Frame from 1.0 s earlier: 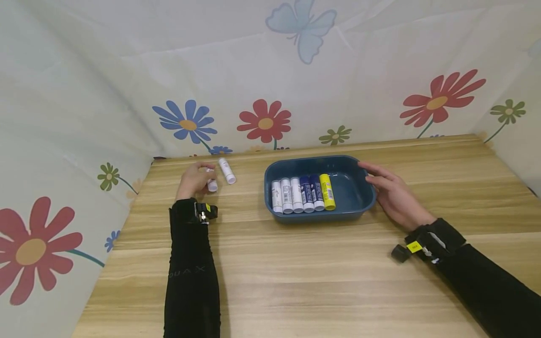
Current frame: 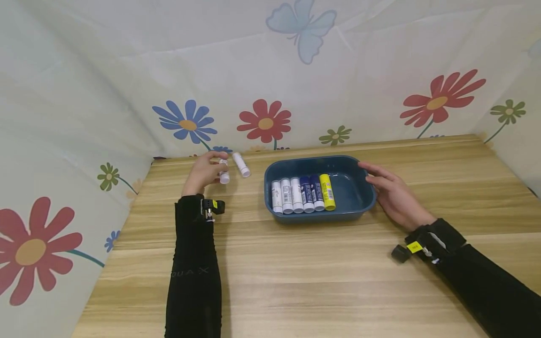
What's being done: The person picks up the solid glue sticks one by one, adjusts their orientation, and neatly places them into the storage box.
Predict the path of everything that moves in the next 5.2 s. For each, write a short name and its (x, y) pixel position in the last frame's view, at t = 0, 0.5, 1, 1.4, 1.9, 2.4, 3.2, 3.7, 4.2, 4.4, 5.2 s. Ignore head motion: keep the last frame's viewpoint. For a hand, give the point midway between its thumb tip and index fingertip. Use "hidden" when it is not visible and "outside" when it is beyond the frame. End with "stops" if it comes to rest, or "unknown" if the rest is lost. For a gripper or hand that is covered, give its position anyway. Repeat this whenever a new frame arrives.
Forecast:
white glue stick: (224, 172) (232, 169) (238, 168) (246, 167) (256, 167) (269, 169) (290, 173) (294, 174) (310, 176) (315, 176) (335, 178)
white glue stick: (241, 164) (252, 161) stops
left hand: (233, 162) (242, 161) (248, 159) (256, 158) (266, 157) (280, 159) (301, 166) (305, 166) (322, 170) (326, 170) (347, 176)

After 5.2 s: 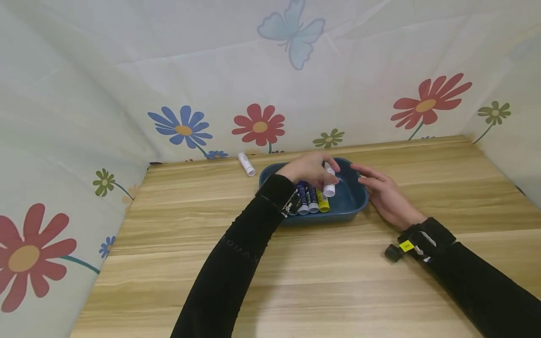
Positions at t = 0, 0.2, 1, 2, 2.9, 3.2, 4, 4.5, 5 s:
white glue stick: (329, 180) (331, 182) (332, 190) stops
left hand: (340, 177) (341, 178) (342, 185) (340, 191) (340, 188) (339, 180) (317, 160) (287, 149) (272, 148)

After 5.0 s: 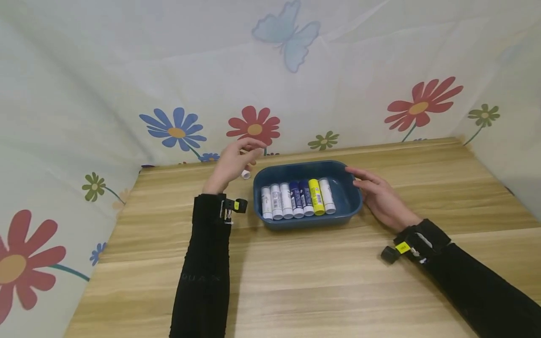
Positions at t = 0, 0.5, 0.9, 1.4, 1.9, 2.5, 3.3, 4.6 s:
white glue stick: (244, 171) (244, 171) (244, 171) (244, 171) (242, 167) (241, 167) (241, 168) (237, 162)
left hand: (268, 151) (252, 149) (248, 151) (247, 152) (246, 154) (247, 159) (250, 163) (247, 156)

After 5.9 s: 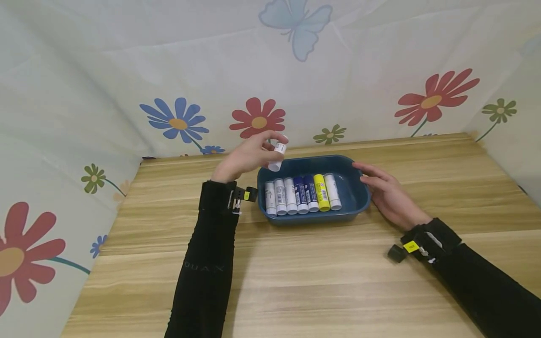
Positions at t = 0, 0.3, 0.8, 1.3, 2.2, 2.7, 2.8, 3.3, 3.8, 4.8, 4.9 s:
white glue stick: (277, 157) (284, 160) (293, 164) (307, 168) (317, 169) (334, 172) (336, 175) (339, 181) (344, 185) (344, 195) (344, 194)
left hand: (289, 151) (295, 154) (306, 158) (319, 164) (329, 163) (346, 169) (349, 171) (350, 176) (354, 182) (348, 189) (348, 189)

